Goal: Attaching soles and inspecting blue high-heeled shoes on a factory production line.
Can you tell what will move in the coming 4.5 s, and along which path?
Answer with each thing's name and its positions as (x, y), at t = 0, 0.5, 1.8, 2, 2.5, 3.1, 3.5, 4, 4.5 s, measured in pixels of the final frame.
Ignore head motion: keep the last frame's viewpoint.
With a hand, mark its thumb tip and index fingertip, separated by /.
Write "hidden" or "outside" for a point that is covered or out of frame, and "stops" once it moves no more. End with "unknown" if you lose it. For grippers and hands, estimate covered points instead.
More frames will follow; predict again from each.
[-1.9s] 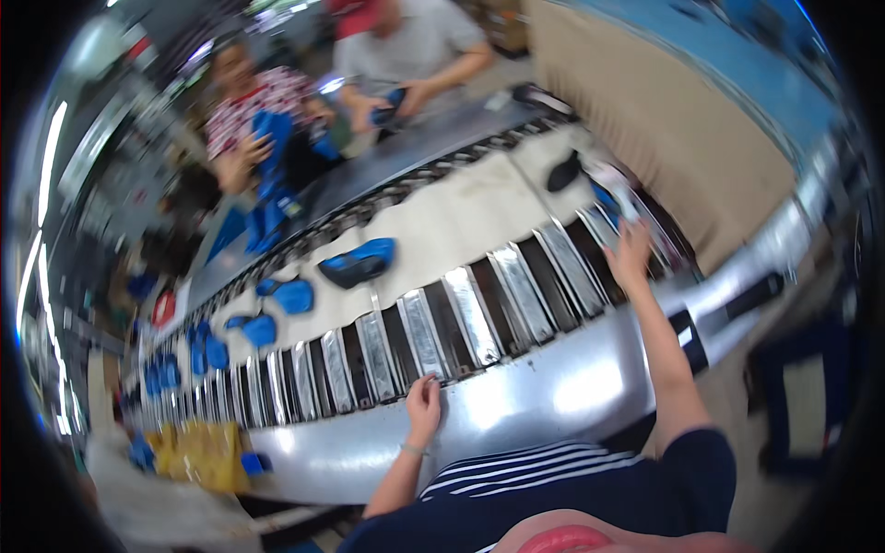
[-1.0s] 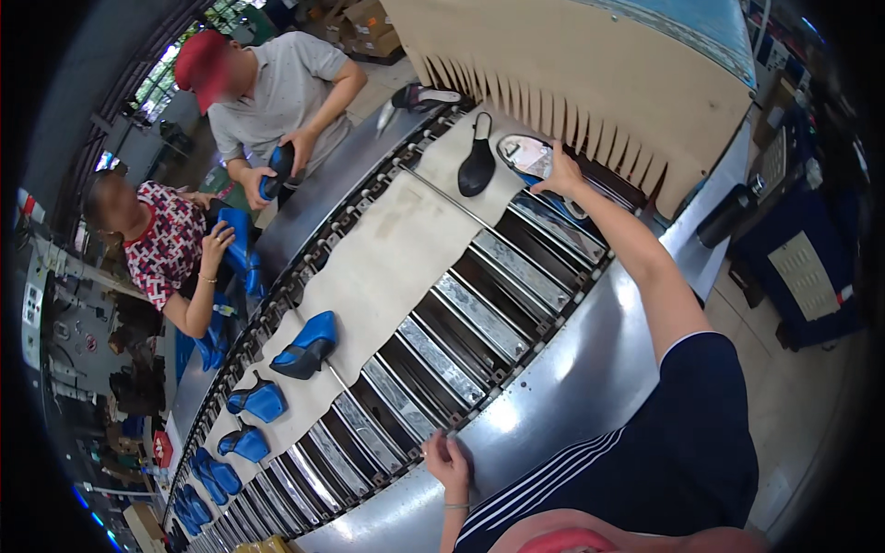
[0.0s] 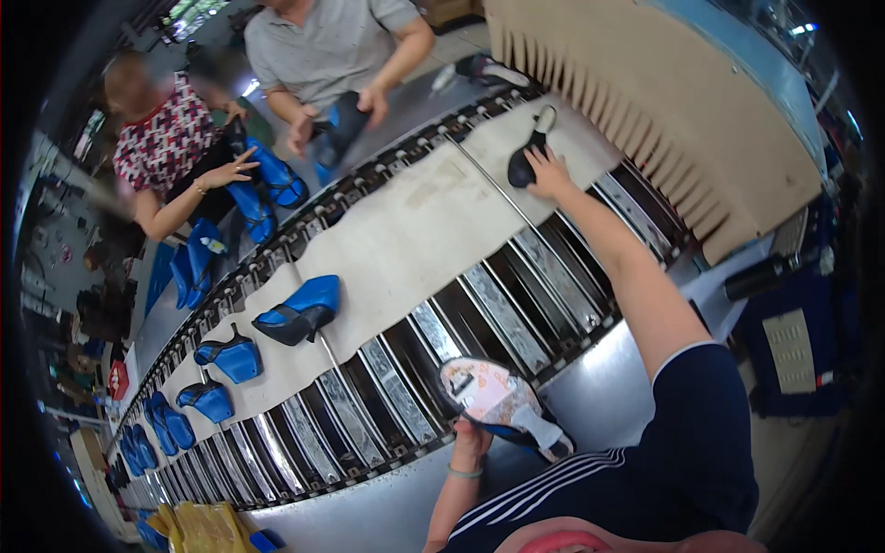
blue shoe last with black strapped upper: (501, 402) (500, 409) (460, 392) (461, 384) (464, 393) (480, 396) (485, 399) stops
black high-heeled sole: (527, 159) (593, 146) (631, 362) (626, 361) (657, 343) (628, 395) stops
left hand: (459, 426)/(483, 377) (437, 411)/(470, 371) (380, 387)/(418, 344) (381, 377)/(422, 337) (383, 388)/(423, 348) (401, 391)/(440, 348) (405, 394)/(440, 351) (410, 392)/(445, 349) (416, 392)/(449, 349)
right hand: (535, 187)/(529, 155) (618, 135)/(617, 139) (642, 344)/(626, 339) (644, 348)/(628, 347) (649, 347)/(653, 311) (541, 412)/(526, 385) (532, 405)/(515, 386) (531, 410)/(521, 384) (536, 411)/(526, 389)

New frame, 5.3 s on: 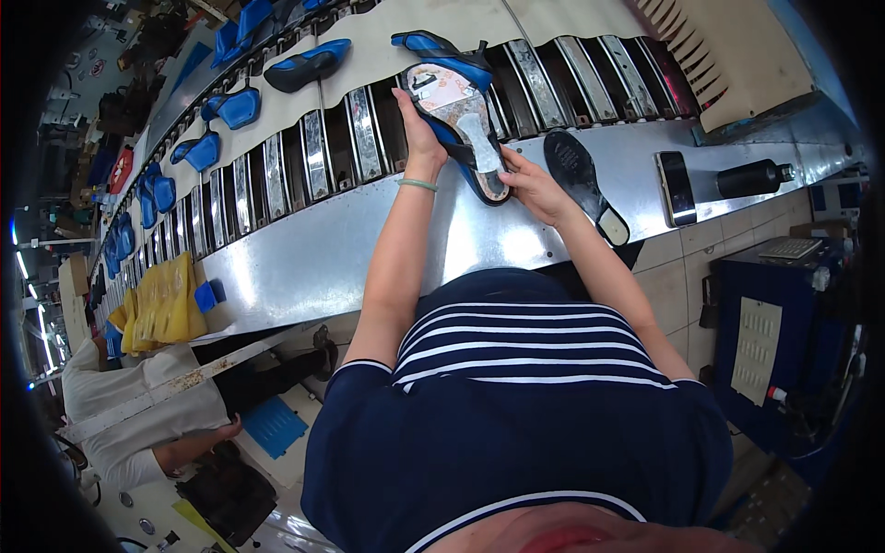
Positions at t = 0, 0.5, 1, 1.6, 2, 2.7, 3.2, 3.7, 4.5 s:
blue shoe last with black strapped upper: (458, 127) (468, 123) (471, 130) (484, 133) (480, 130) (466, 120) (476, 119) (480, 90) (498, 98)
black high-heeled sole: (579, 180) (579, 180) (577, 170) (599, 165) (641, 145) (674, 126) (540, 165) (510, 152) (521, 153)
left hand: (392, 89)/(438, 74) (398, 89)/(446, 74) (401, 98)/(456, 82) (411, 98)/(465, 85) (423, 88)/(446, 79) (407, 69)/(436, 60) (417, 75)/(473, 71) (422, 85)/(495, 82) (504, 123)/(511, 100)
right hand: (497, 166)/(492, 145) (514, 191)/(515, 153) (571, 207)/(599, 157) (593, 182)/(615, 155) (635, 160)/(611, 152) (645, 156)/(632, 135) (559, 171)/(541, 159) (533, 160)/(516, 156) (544, 170)/(528, 164)

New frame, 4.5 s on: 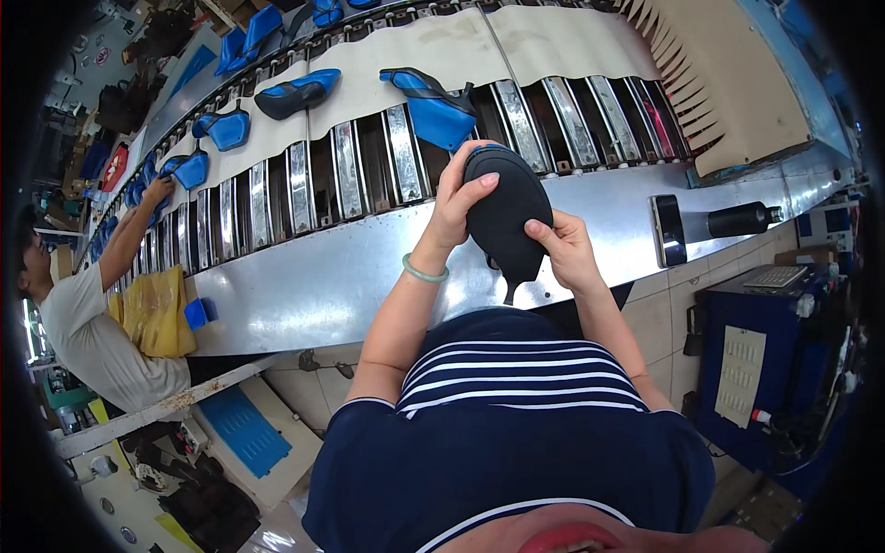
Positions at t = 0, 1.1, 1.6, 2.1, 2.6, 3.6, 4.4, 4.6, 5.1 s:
blue shoe last with black strapped upper: (487, 149) (505, 160) (506, 161) (507, 164) (511, 169) (515, 173) (508, 173) (512, 172) (523, 181)
black high-heeled sole: (507, 214) (519, 218) (520, 217) (516, 218) (510, 212) (509, 205) (500, 202) (503, 196) (513, 195)
left hand: (492, 177)/(500, 151) (506, 185)/(516, 164) (501, 172)/(519, 165) (490, 172)/(513, 165) (469, 163)/(495, 156) (456, 149)/(480, 141) (483, 152)/(479, 142) (479, 144)/(476, 136) (474, 135)/(474, 128)
right hand: (529, 224)/(513, 216) (539, 232)/(525, 227) (538, 230)/(525, 228) (532, 233)/(519, 234) (521, 231)/(513, 242) (520, 215)/(528, 247) (511, 210)/(509, 236) (513, 206)/(512, 228) (519, 197)/(519, 219)

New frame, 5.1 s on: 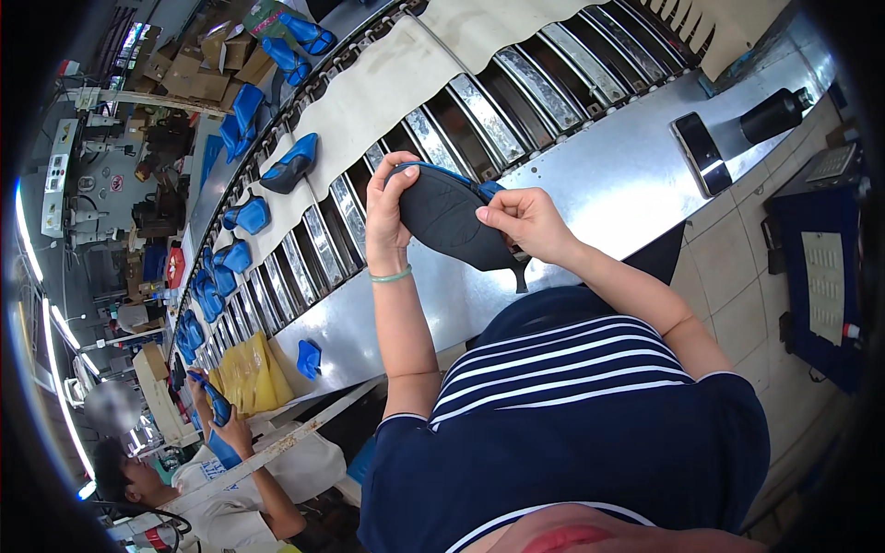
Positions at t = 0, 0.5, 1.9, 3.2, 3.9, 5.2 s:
blue shoe last with black strapped upper: (484, 188) (485, 183) (478, 163) (551, 179) (552, 183) (531, 209)
black high-heeled sole: (458, 221) (463, 216) (478, 205) (559, 130) (568, 136) (532, 156)
left hand: (413, 169)/(413, 160) (415, 167)/(416, 158) (434, 158)/(436, 149) (467, 87)/(506, 72) (525, 120)/(510, 81) (478, 140)/(466, 113)
right hand: (479, 211)/(489, 232) (485, 205)/(495, 221) (505, 193)/(517, 188) (571, 127)/(554, 90) (594, 151)/(567, 100) (556, 160)/(529, 125)

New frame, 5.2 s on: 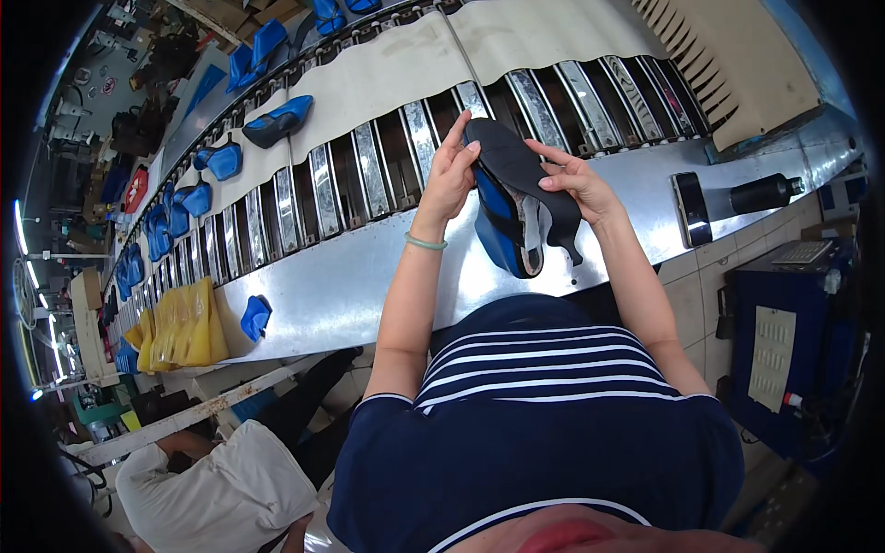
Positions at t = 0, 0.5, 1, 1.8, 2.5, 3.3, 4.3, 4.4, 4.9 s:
blue shoe last with black strapped upper: (506, 224) (501, 229) (499, 236) (501, 246) (502, 246) (504, 244) stops
black high-heeled sole: (521, 174) (511, 178) (505, 182) (505, 194) (508, 191) stops
left hand: (475, 144)/(471, 115) (465, 151)/(462, 122) (460, 158)/(454, 129) (465, 173)/(458, 147) (483, 182)/(460, 146) (484, 181)/(459, 148) (485, 181)/(459, 150) (485, 181)/(459, 150) (500, 193)/(462, 148)
right hand: (544, 185)/(527, 144) (533, 185)/(519, 150) (522, 197)/(523, 161) (524, 208)/(510, 189) (530, 207)/(514, 188) (522, 200)/(517, 184) (508, 211)/(518, 170) stops

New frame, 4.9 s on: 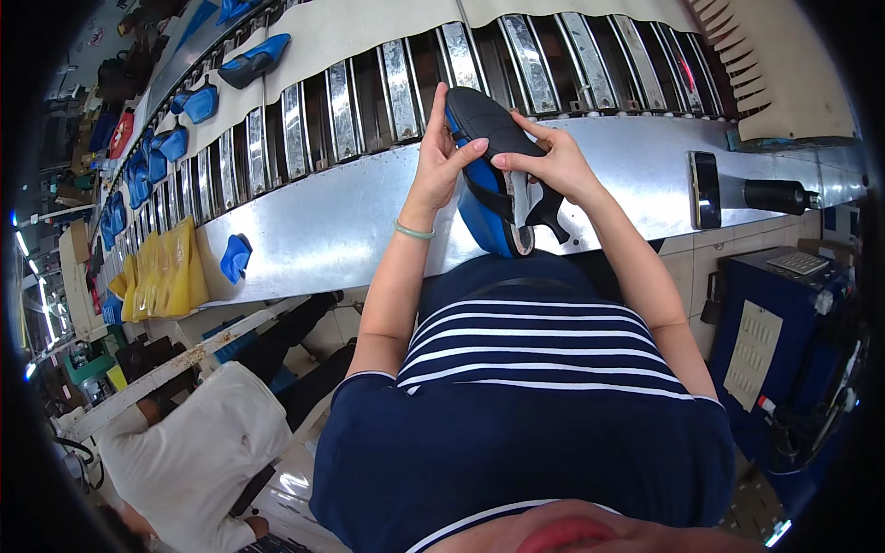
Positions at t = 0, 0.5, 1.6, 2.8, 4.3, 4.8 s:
blue shoe last with black strapped upper: (492, 199) (494, 198) (502, 198) hidden (463, 164) (484, 191)
black high-heeled sole: (498, 135) (499, 135) (506, 137) (480, 168) (493, 203) (484, 224)
left hand: (484, 142)/(445, 86) (485, 140)/(446, 85) (486, 139)/(453, 86) (430, 133)/(432, 96) (419, 182)/(441, 161) (405, 225)/(421, 202)
right hand: (498, 164)/(515, 116) (503, 159)/(519, 120) (513, 157)/(523, 119) (516, 185)/(517, 137) (535, 240)/(511, 161) (555, 250)/(507, 182)

